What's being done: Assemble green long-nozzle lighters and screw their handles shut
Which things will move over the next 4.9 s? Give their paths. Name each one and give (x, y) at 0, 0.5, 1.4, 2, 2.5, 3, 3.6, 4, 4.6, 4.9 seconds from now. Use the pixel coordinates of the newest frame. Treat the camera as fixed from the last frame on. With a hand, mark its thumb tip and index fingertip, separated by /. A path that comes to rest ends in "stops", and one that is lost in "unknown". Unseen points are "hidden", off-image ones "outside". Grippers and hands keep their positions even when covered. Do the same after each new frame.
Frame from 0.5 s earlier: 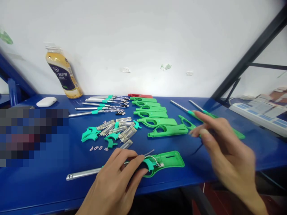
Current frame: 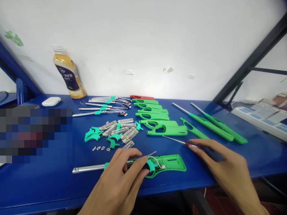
clear plastic fuel tank: (127, 147) (127, 147) (124, 151) (164, 151) (154, 161) (157, 161) (155, 168) (153, 170) (148, 174) (155, 160)
tiny white plastic clip: (109, 149) hidden hidden hidden (135, 160) (141, 166) (142, 168) (142, 173) (139, 177) hidden
left hand: (138, 167)/(148, 161) (106, 145)/(112, 142) (106, 146)/(110, 150) (107, 146)/(109, 148) (129, 160)/(137, 159) (139, 164)/(140, 167) (145, 161)/(138, 169) (147, 166)/(133, 174) (144, 169)/(117, 182) (140, 161)/(128, 172)

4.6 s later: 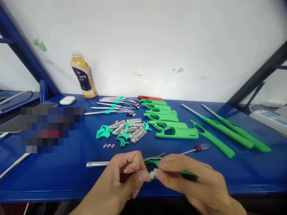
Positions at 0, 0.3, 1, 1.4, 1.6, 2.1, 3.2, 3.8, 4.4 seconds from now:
clear plastic fuel tank: (158, 174) (165, 161) (178, 148) (169, 155) (168, 155) (182, 166) (182, 159) (183, 159) (181, 161)
left hand: (155, 169)/(128, 179) (151, 160)/(139, 171) (143, 163)/(151, 154) (138, 163)/(146, 155) (137, 162)/(146, 162) (143, 158)/(152, 151) (158, 156)/(169, 156) (159, 158)/(170, 159) (158, 159)/(168, 162)
right hand: (164, 180)/(156, 174) (179, 164)/(166, 160) (173, 148)/(175, 148) (171, 150)/(168, 158) (174, 149)/(169, 159) (185, 160)/(179, 165) (180, 161)/(181, 160) (183, 160)/(182, 159) (180, 165)/(182, 165)

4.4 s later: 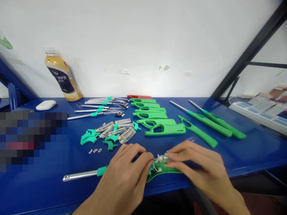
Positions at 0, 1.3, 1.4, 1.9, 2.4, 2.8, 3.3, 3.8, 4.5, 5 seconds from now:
left hand: (146, 159)/(155, 161) (147, 158)/(155, 162) (148, 159)/(156, 163) (148, 159)/(156, 162) (148, 179)/(151, 161) (146, 179)/(152, 164) (146, 177)/(153, 163) (146, 177)/(156, 168) (145, 176)/(155, 167) (143, 175)/(154, 165)
right hand: (168, 163)/(169, 162) (170, 164)/(169, 166) (171, 164)/(168, 166) (170, 164)/(169, 166) (168, 161)/(165, 157) (169, 163)/(162, 158) (177, 163)/(158, 157) (176, 166)/(157, 159) (207, 136)/(201, 129) (203, 136)/(201, 129)

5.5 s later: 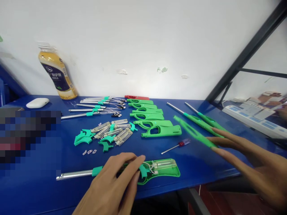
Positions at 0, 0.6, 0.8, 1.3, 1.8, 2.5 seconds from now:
green lighter body with metal nozzle: (132, 169) (127, 169) (128, 169) (128, 170) (129, 171) (122, 174)
green handle cover half: (196, 134) (151, 170) (150, 169) (150, 169) (151, 169) (148, 171)
left hand: (132, 173)/(144, 158) (120, 170)/(130, 157) (120, 171)/(132, 164) (109, 171)/(132, 168) (112, 171)/(135, 162) (102, 176)/(113, 171)
right hand: (216, 152)/(210, 132) (177, 178)/(163, 162) (176, 175)/(160, 165) (171, 174)/(159, 167) (171, 175)/(158, 167) (169, 176)/(158, 164)

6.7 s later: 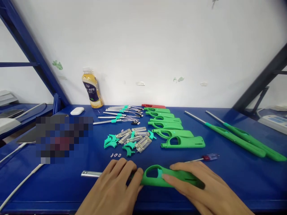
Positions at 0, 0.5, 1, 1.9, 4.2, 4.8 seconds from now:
small screwdriver with red and purple handle: (202, 159) (202, 159) (203, 159) (203, 159) (234, 171) (241, 171)
left hand: (135, 182)/(143, 173) (126, 160)/(136, 155) (123, 143)/(128, 148) (124, 139)/(124, 143) (189, 144)/(185, 149) (188, 149)/(185, 156)
right hand: (193, 185)/(166, 178) (202, 173)/(186, 160) (213, 165)/(204, 157) (213, 165)/(203, 157) (241, 186)/(249, 171) (258, 184)/(260, 179)

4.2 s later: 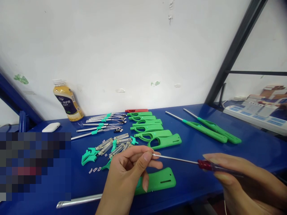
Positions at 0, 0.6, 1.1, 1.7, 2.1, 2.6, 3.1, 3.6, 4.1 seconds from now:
green lighter body with metal nozzle: (135, 188) (135, 188) (135, 188) (135, 188) (135, 188) (128, 189) (126, 189) (129, 189) (130, 189)
small screwdriver with red and purple handle: (198, 163) (201, 162) (202, 165) (206, 161) (209, 161) (195, 165) (186, 159) (176, 157) (176, 157)
tiny metal screw: (152, 155) (157, 155) (158, 156) (163, 161) (169, 166) hidden hidden hidden hidden
left hand: (155, 147)/(156, 151) (157, 151)/(159, 157) (158, 152)/(159, 157) (154, 161)/(165, 162) (159, 166)/(171, 165) (167, 173)/(180, 164) (167, 181)/(173, 171) (152, 186)/(166, 175) (149, 189)/(165, 176)
right hand: (205, 175)/(208, 161) (212, 171)/(213, 166) (216, 174)/(216, 174) (219, 161)/(225, 158) (217, 152)/(221, 153) (193, 163)/(193, 157) (189, 151)/(178, 141) (174, 149)/(169, 138) (173, 154)/(169, 143)

